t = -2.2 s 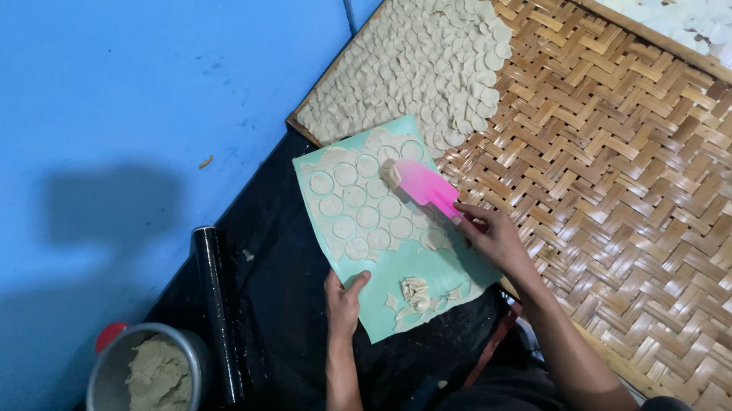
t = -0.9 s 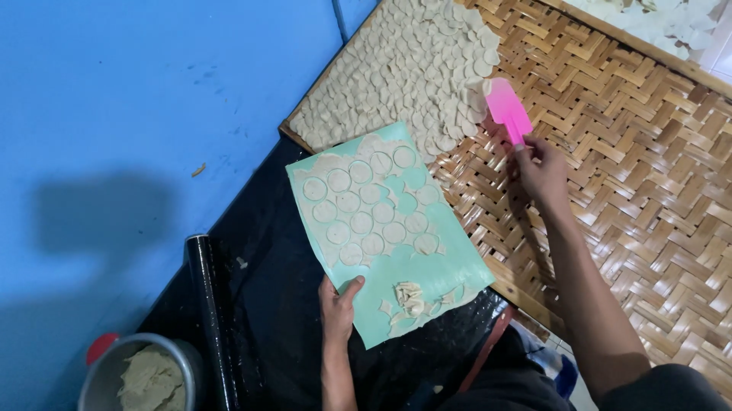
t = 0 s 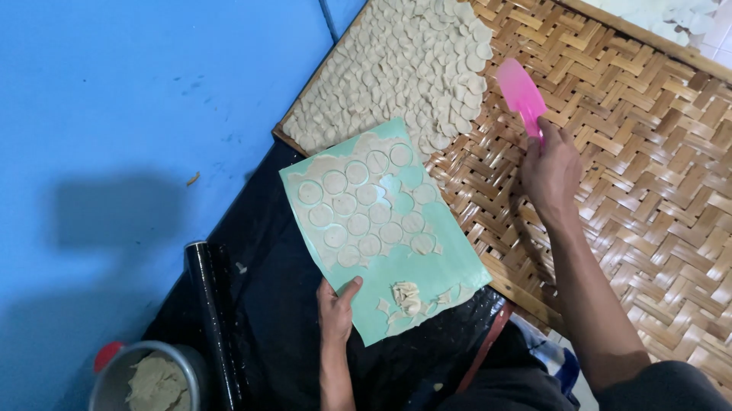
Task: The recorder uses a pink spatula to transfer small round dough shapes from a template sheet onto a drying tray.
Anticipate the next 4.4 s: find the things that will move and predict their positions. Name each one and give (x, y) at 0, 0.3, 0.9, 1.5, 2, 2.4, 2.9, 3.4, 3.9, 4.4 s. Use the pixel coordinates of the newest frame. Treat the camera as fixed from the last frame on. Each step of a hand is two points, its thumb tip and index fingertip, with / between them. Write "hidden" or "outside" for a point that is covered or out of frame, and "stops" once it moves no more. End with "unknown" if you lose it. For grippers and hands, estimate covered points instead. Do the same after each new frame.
pink spatula: (523, 96) (468, 157) (471, 211) (466, 206) (467, 209) (466, 205) (454, 206) (455, 207) (455, 184) (453, 201)
right hand: (535, 138)/(542, 120) (492, 197)/(497, 180) (494, 248)/(497, 231) (491, 242)/(493, 224) (498, 243)/(498, 228) (492, 237)/(493, 221) (484, 239)/(483, 229) (491, 240)/(485, 232) (492, 207)/(488, 190) (491, 229)/(487, 212)

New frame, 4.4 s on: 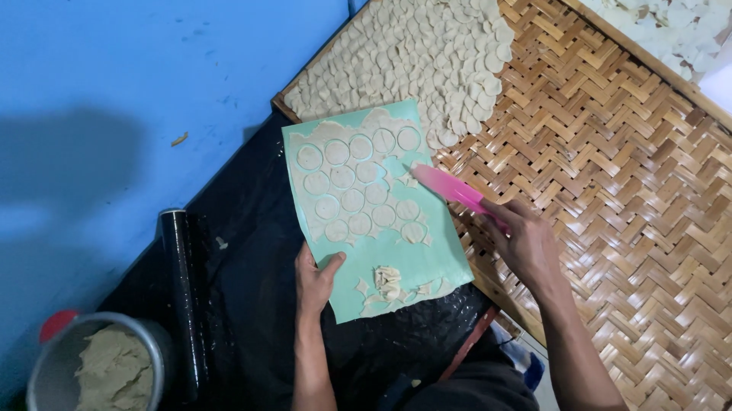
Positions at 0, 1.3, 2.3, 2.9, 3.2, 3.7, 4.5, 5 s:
pink spatula: (451, 188) (449, 193) (463, 199) (451, 211) (439, 207) (456, 186) (447, 206) (440, 220)
right hand: (485, 221)/(483, 203) (478, 227)/(477, 209) (488, 234)/(492, 219) (480, 242)/(484, 225) (476, 239)/(471, 219) (481, 225)/(484, 207) (479, 235)/(482, 220) (479, 244)/(475, 234)

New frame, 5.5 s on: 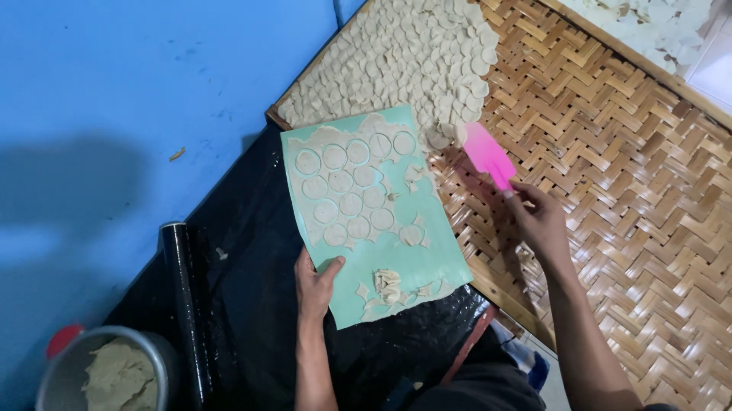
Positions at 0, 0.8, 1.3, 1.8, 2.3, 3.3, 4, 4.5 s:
pink spatula: (488, 155) (508, 94) (453, 157) (451, 222) (464, 227) (447, 235) (512, 101) (519, 82)
small dough round: (461, 134) (484, 76) hidden hidden hidden hidden hidden hidden
small dough round: (411, 235) (411, 235) (411, 235) (411, 235) (411, 235) (414, 235) (486, 77) (487, 62)
right hand: (508, 195)/(508, 184) (517, 125)/(526, 115) (489, 194)/(489, 176) (486, 253)/(485, 237) (502, 255)/(502, 239) (488, 255)/(485, 246) (523, 139)/(526, 130) (525, 115)/(533, 105)

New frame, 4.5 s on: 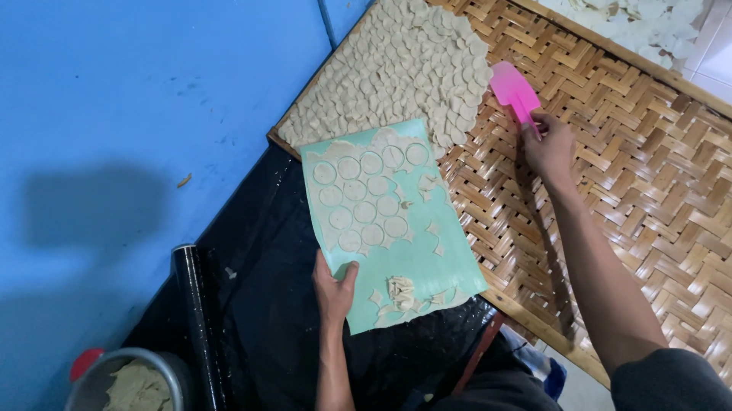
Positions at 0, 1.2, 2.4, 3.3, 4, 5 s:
pink spatula: (517, 92) (437, 223) (430, 232) (440, 228) (521, 83) (524, 129)
small dough round: (395, 226) (395, 226) (395, 229) (410, 224) (500, 60) (489, 66)
right hand: (525, 125)/(532, 114) (475, 253)/(471, 235) (470, 256)/(468, 243) (480, 253)/(471, 252) (532, 118)/(529, 115) (533, 173)/(541, 159)

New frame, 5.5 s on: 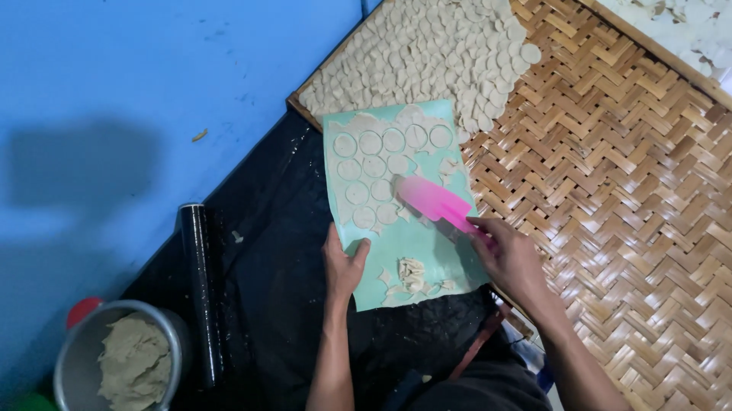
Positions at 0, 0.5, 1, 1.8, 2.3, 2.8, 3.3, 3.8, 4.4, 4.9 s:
pink spatula: (436, 202) (443, 219) (429, 217) (428, 215) (425, 226) (464, 198) (564, 64) (578, 47) (410, 209) (405, 234)
small dough round: (388, 213) (388, 213) (388, 213) (388, 213) (387, 218) (428, 184) (540, 40) (542, 36) hidden hidden
right hand: (472, 240)/(471, 220) (479, 252)/(480, 239) (466, 249)/(464, 235) (465, 243)/(462, 229) (462, 254)/(460, 242) (494, 233)/(490, 227) (573, 101)/(578, 97) (595, 87)/(599, 74) (449, 239)/(446, 222) (444, 259)/(442, 245)

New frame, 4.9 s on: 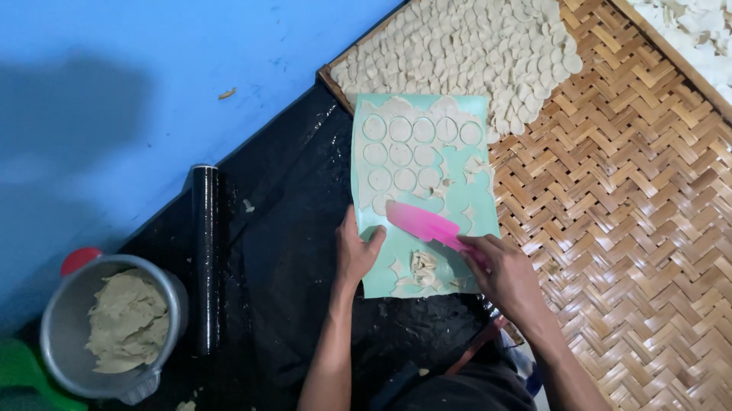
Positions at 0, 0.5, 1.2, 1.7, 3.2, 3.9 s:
pink spatula: (426, 225) (448, 209) (422, 201) (411, 195) (427, 211) (610, 82)
small dough round: (382, 204) (382, 204) (382, 204) (382, 204) (390, 205) (594, 52)
right hand: (463, 254)/(462, 240) (482, 249)/(483, 233) (462, 229)/(457, 212) (450, 208)/(441, 196) (459, 240)/(456, 230) (608, 121)/(616, 117)

